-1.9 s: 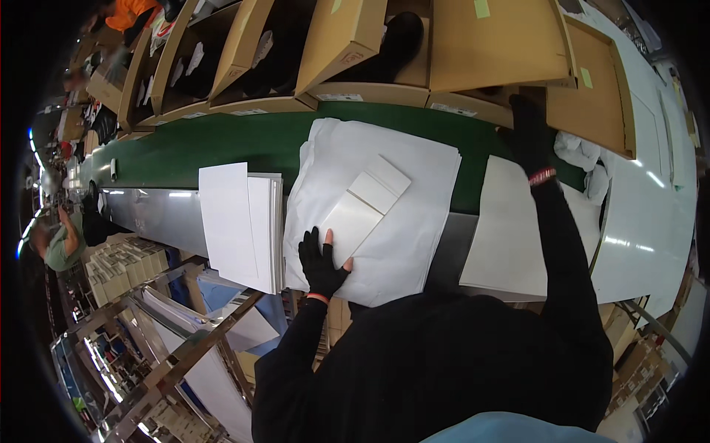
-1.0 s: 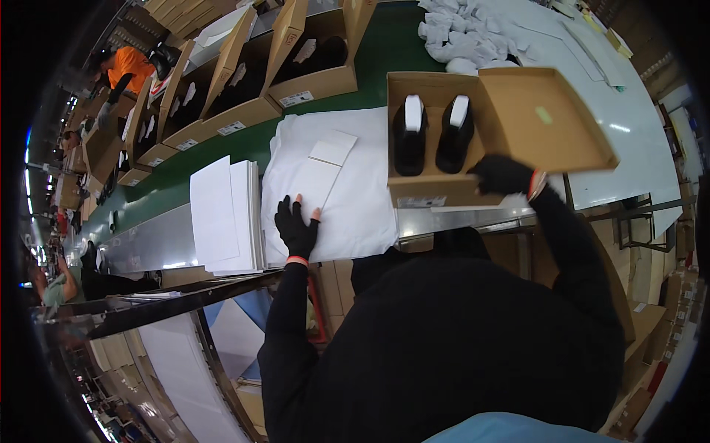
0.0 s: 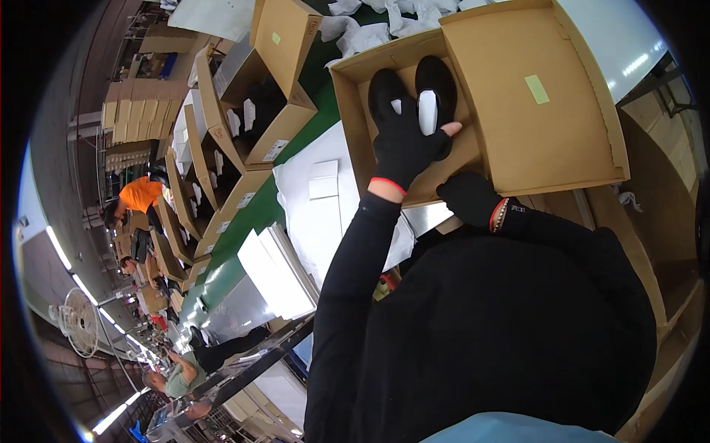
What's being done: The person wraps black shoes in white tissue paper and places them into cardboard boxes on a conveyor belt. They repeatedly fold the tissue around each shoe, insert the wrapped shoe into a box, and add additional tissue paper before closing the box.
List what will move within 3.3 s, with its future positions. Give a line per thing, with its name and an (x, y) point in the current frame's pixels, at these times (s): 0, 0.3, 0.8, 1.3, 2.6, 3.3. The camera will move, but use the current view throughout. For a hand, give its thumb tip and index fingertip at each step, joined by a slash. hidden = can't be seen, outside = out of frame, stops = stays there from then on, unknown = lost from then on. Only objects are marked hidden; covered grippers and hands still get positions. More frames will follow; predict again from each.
cardboard shoe box with hinged lid: (457, 116) (453, 113) (432, 110) (440, 108) (465, 101) (465, 74)
black ankle boot: (388, 100) (376, 131) (296, 233) (304, 258) stops
black ankle boot: (435, 100) (398, 118) (321, 231) (335, 238) stops
large translucent tissue sheet: (277, 393) (277, 393) (277, 393) (277, 393) (322, 414) (302, 356)
left hand: (436, 126)/(413, 92) (362, 135)/(345, 126) (308, 257)/(287, 250) (285, 286)/(287, 279) (273, 381)/(277, 383) (361, 314)/(372, 296)
right hand: (449, 201)/(449, 198) (448, 196)/(449, 194) (466, 165)/(452, 139) (469, 157)/(457, 124) (490, 187)/(473, 172) (375, 235)/(369, 213)

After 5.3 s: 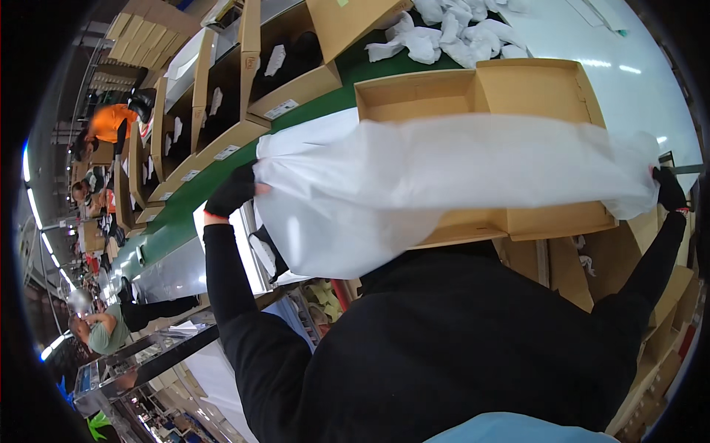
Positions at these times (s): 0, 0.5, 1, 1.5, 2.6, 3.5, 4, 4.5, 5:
cardboard shoe box with hinged lid: (472, 105) (472, 105) (472, 105) (461, 172) (484, 167) (473, 175) (473, 175) (473, 175) (485, 179)
black ankle boot: (266, 253) (266, 253) (266, 253) (266, 253) (266, 253) (270, 235) (230, 251) (453, 170) (440, 151)
large translucent tissue sheet: (444, 172) (473, 121) (485, 157) (460, 178) (497, 165) (480, 167) (508, 176) stops
left hand: (260, 191)/(256, 158) (292, 149)/(279, 142) (378, 208)/(364, 209) (378, 246)/(362, 232) (403, 238)/(393, 208) (297, 276)/(278, 264) (180, 277)/(196, 254) (377, 217)/(367, 192) (411, 231)/(400, 196)
right hand: (659, 168)/(655, 153) (666, 104)/(665, 94) unknown

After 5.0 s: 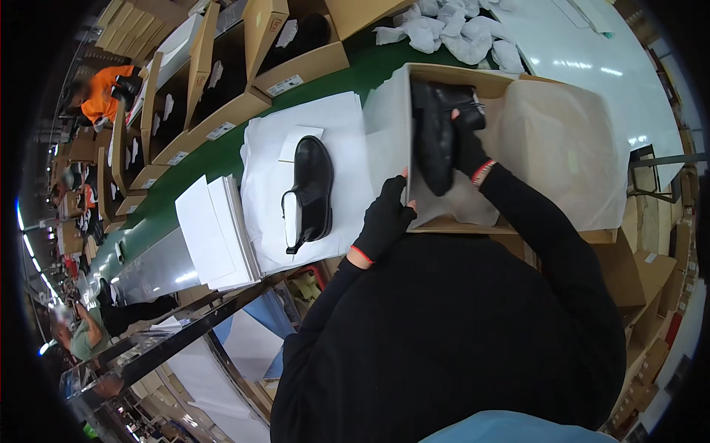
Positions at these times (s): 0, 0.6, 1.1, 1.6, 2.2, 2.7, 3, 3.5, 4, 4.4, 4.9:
cardboard shoe box with hinged lid: (488, 155) (474, 139) (472, 146) stops
black ankle boot: (442, 131) (425, 126) (425, 126) (425, 126) (425, 126) (425, 126) (418, 126) (413, 126) (414, 135) (443, 116) hidden
large translucent tissue sheet: (516, 155) (516, 155) (516, 155) (516, 155) (516, 155) (516, 155) (516, 155) (516, 155) (487, 168) (496, 137) (484, 136)
crumpled white tissue wad: hidden (467, 42) (446, 27) (386, 213) (398, 211) (423, 179) (437, 208) (435, 205) (419, 202) hidden hidden
left hand: (415, 207)/(405, 171) (412, 215)/(397, 181) (410, 199)/(344, 146) (395, 203)/(347, 155) (392, 212)/(378, 185) (418, 210)/(415, 160) (424, 202)/(428, 193) (421, 195)/(428, 178) (358, 194)/(357, 192) (490, 230)/(494, 203) (295, 201)/(295, 199)
right hand: (457, 112)/(434, 119) (475, 30)/(471, 27) (464, 44)/(451, 24) (427, 267)/(407, 224) (416, 233)/(405, 184) (452, 195)/(432, 175) (433, 145)/(400, 126) (429, 143)/(400, 122) (441, 137)/(418, 102) (428, 200)/(394, 168) (498, 186)/(482, 151)

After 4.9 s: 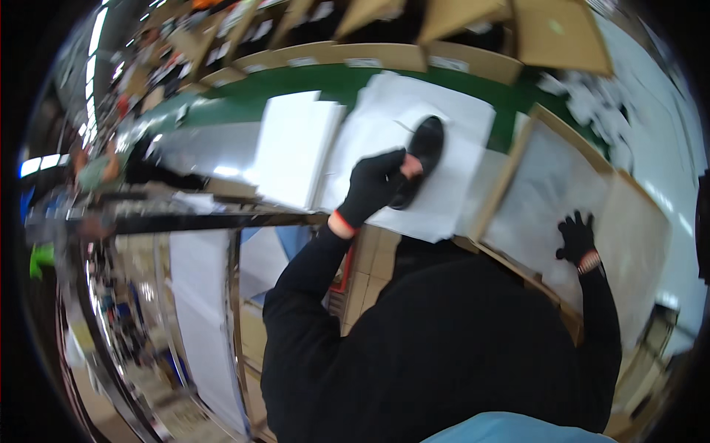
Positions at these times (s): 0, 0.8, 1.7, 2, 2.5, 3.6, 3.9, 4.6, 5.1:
black ankle boot: (419, 158) (419, 158) (419, 158) (419, 158) (413, 165) (537, 216) stops
large translucent tissue sheet: (571, 210) (563, 206) (601, 231) stops
white paper divider sheet: (286, 144) (271, 132) (559, 199) (562, 212) (531, 173) stops
crumpled white tissue wad: hidden hidden hidden hidden (629, 161) (617, 156) (635, 143) (525, 253) (572, 177)
left hand: (407, 166)/(406, 164) (253, 148)/(248, 154) (520, 199)/(530, 166) (530, 215)/(538, 181) (409, 190)/(412, 143) (530, 204)/(537, 175) (527, 178)/(527, 146) (501, 239)/(509, 211) (553, 181)/(567, 145)
right hand: (559, 259)/(563, 221) (540, 236)/(544, 198) (583, 273)/(608, 247) (579, 281)/(607, 253) (574, 268)/(600, 243) (611, 164)/(621, 163) (627, 157)/(641, 143) (512, 282)/(515, 246) (590, 221)/(600, 201)

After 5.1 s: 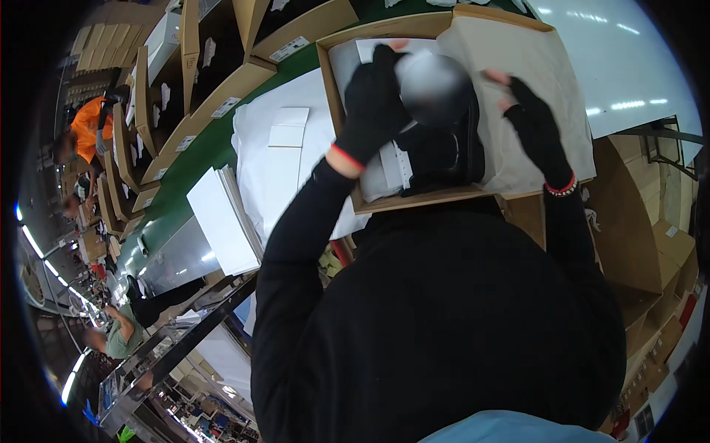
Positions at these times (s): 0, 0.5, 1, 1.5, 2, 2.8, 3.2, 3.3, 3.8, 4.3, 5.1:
cardboard shoe box with hinged lid: (433, 111) (433, 111) (433, 111) (433, 111) (433, 111) (433, 111) (433, 111) (437, 112) (465, 95) (596, 70) (599, 58)
large translucent tissue sheet: (510, 94) (498, 111) (533, 116) (535, 146) (409, 127) (403, 121) (404, 124) (402, 122) (421, 104) hidden hidden
crumpled white tissue wad: (430, 84) (442, 48) (434, 53) (434, 53) hidden hidden hidden hidden hidden hidden hidden
left hand: (424, 97)/(408, 50) (435, 64)/(432, 42) (335, 115)/(325, 94) (237, 235)/(210, 199) (357, 322)/(337, 252) (371, 200)/(377, 167) (352, 180)/(344, 146) (353, 186)/(335, 154) (372, 162)/(358, 134) (474, 139)/(465, 99) (311, 183)/(290, 169)
right hand: (503, 106)/(500, 77) (536, 118)/(548, 110) (625, 128)/(606, 104) (511, 130)/(517, 70) (372, 146)/(361, 58) (356, 114)/(343, 71) (352, 119)/(345, 77) (363, 105)/(347, 59) (613, 91)/(614, 92) (593, 97)/(610, 70) (610, 102)/(614, 61)

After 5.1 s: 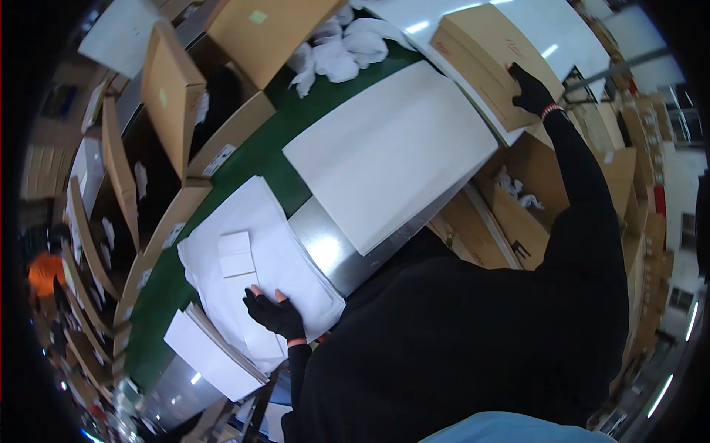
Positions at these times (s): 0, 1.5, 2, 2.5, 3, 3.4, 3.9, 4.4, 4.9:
cardboard shoe box with hinged lid: (494, 66) (520, 80) stops
cardboard shoe box with hinged lid: (227, 105) (236, 93) (375, 149) stops
black ankle boot: hidden (209, 111) (209, 111) (304, 185) (217, 332) (239, 356) (239, 356) hidden hidden
black ankle boot: hidden (232, 81) (232, 81) (370, 180) (232, 360) outside outside outside hidden
large translucent tissue sheet: hidden outside outside outside outside outside outside outside (319, 255)
left hand: (276, 294)/(253, 287) (278, 290)/(254, 286) (291, 244)/(257, 232) (281, 235)/(250, 211) (242, 363)/(213, 363) outside outside (273, 424)/(274, 403) (263, 330)/(213, 311)
right hand: (514, 102)/(508, 61) (266, 95)/(249, 90) (404, 182)/(404, 156) (383, 147)/(379, 144) (236, 303)/(221, 293) (272, 297)/(281, 291) (292, 303)/(298, 297) (277, 331)/(287, 344) (475, 58)/(462, 57)

